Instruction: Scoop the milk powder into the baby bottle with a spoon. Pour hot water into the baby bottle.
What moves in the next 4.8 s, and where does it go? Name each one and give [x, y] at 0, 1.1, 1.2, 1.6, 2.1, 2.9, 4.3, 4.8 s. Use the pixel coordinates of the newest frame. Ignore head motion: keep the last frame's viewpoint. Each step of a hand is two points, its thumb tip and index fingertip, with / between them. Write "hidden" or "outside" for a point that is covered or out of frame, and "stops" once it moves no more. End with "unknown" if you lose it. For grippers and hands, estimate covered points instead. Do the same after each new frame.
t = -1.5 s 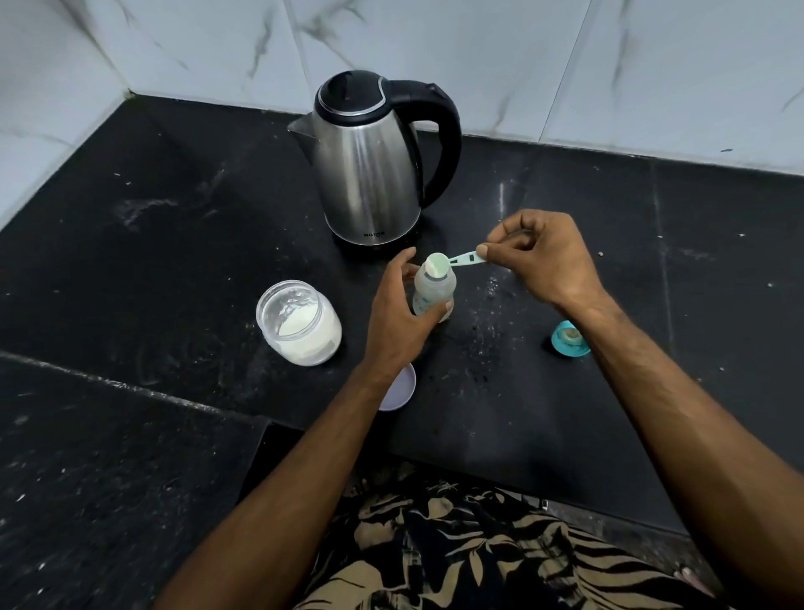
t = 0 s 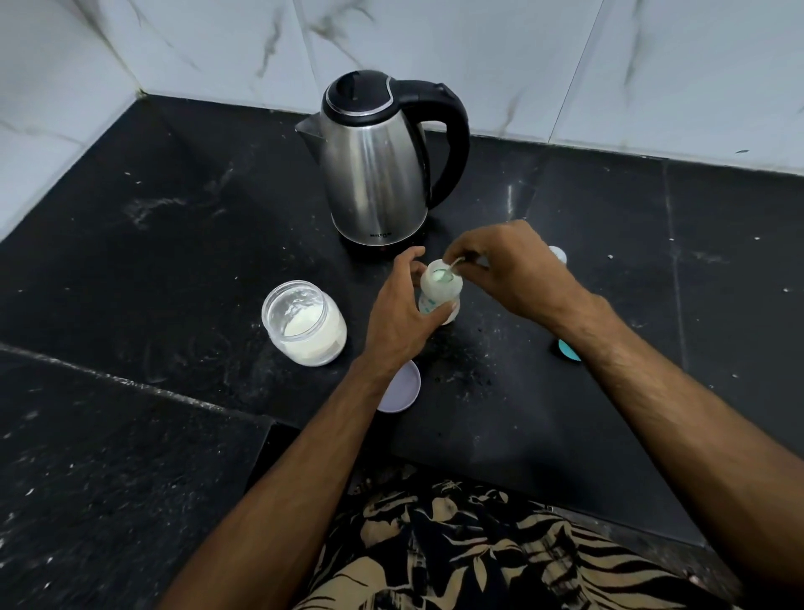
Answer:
pale green measuring spoon: [451, 268] [450, 268] [452, 264] [454, 256] [398, 254] [293, 317] [295, 328] [295, 328]
left hand: [458, 305]/[423, 250] [456, 306]/[423, 250] [456, 306]/[423, 252] [456, 308]/[417, 257] [418, 338]/[387, 292] [383, 350]/[371, 334] [424, 266]/[391, 233] [431, 263]/[398, 231]
right hand: [457, 263]/[447, 257] [454, 269]/[443, 263] [462, 253]/[452, 248] [472, 243]/[469, 237] [419, 239]/[418, 233] [290, 300]/[287, 303] [464, 107]/[468, 128] [423, 95]/[440, 126]

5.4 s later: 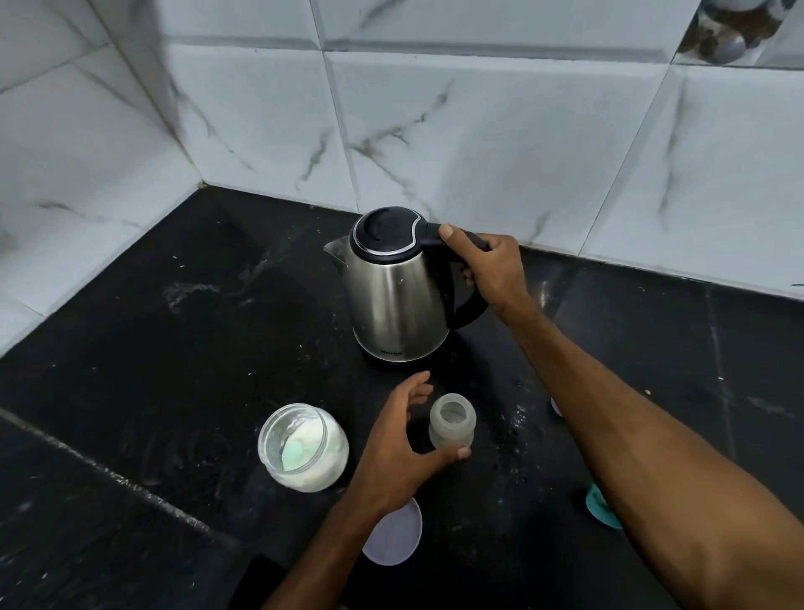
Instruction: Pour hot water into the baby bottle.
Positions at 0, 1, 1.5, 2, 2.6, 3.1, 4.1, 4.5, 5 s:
steel electric kettle with black handle: [398, 287] [448, 275] [530, 306] [579, 354] [574, 400] [579, 405] [581, 416] stops
left hand: [471, 452]/[429, 373] [464, 445]/[443, 391] [471, 447]/[439, 385] [468, 444]/[451, 397] [459, 450]/[437, 393] [461, 447]/[443, 401] stops
right hand: [440, 226]/[469, 268] [523, 194]/[538, 255] [656, 197]/[666, 274] [724, 245]/[718, 316] [668, 291]/[719, 359] [644, 307]/[709, 345] [601, 327]/[683, 350] [588, 330]/[674, 347] [580, 335]/[671, 345]

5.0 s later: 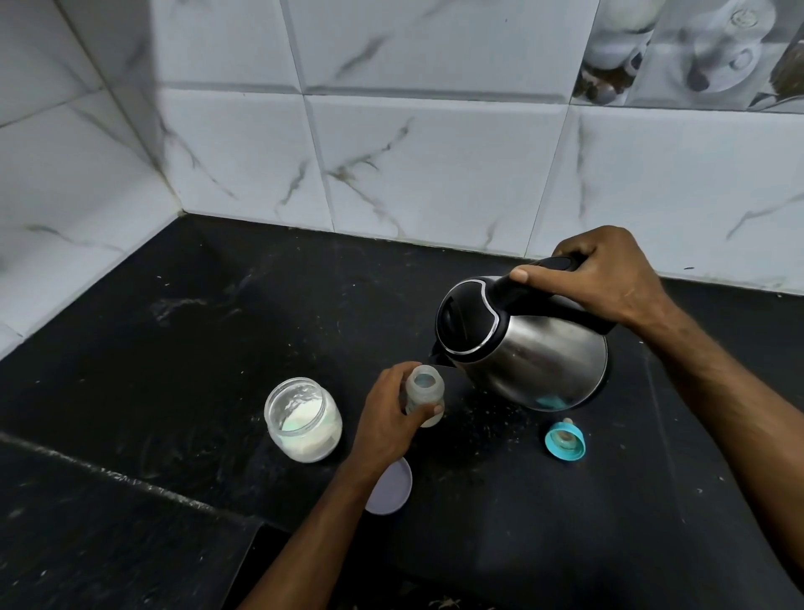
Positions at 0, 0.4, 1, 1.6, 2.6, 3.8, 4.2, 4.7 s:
right hand: [515, 273]/[580, 286] [510, 275]/[574, 288] [512, 270]/[579, 281] [518, 267]/[567, 284] [511, 266]/[569, 277] [513, 259]/[571, 273] [518, 259]/[567, 276] [515, 260]/[574, 275]

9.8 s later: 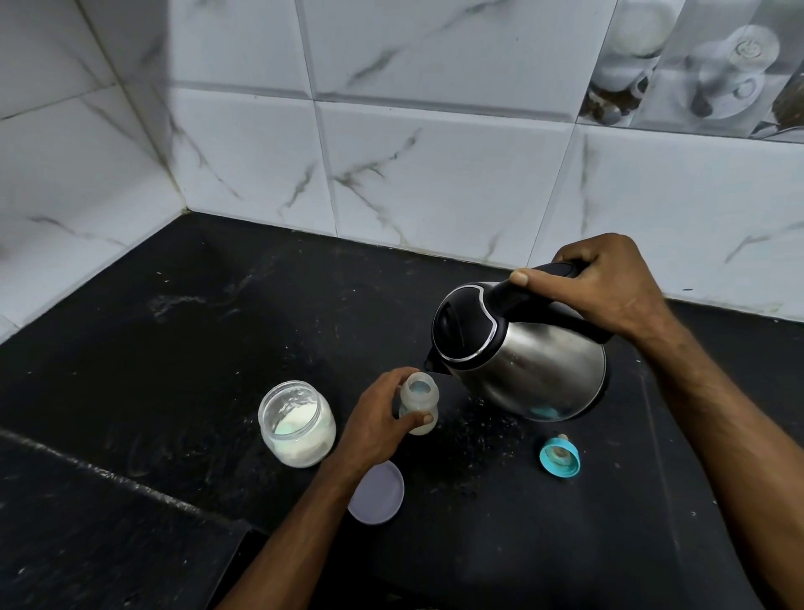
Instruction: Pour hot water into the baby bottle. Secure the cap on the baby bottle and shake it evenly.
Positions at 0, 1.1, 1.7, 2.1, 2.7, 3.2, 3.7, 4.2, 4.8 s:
steel electric kettle with black handle: [519, 351] [411, 301] [392, 304] stops
teal bottle cap with nipple: [560, 458] [560, 458] [560, 458] [560, 458] [560, 458] [560, 458] [515, 400] [420, 368] [417, 380]
right hand: [515, 274]/[576, 291] [453, 223]/[473, 272] [438, 235]/[457, 278] [449, 245]/[465, 292] [502, 276]/[502, 289] [534, 406]/[567, 418] [507, 396]/[511, 373] [416, 387]/[420, 345] [408, 408]/[409, 351]

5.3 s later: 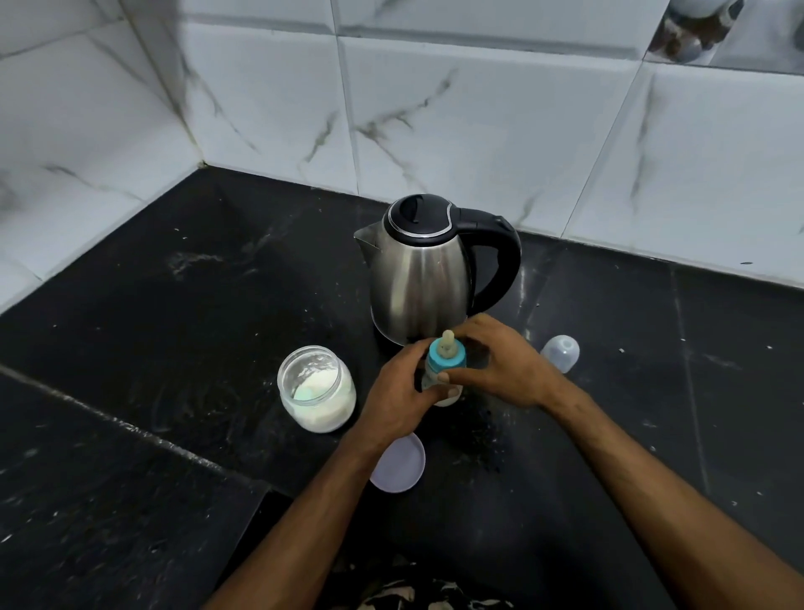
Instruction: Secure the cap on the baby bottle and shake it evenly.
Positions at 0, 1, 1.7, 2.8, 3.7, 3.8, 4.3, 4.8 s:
right hand: [439, 375]/[439, 338] [445, 375]/[449, 322] [436, 383]/[456, 338] [445, 379]/[438, 338] stops

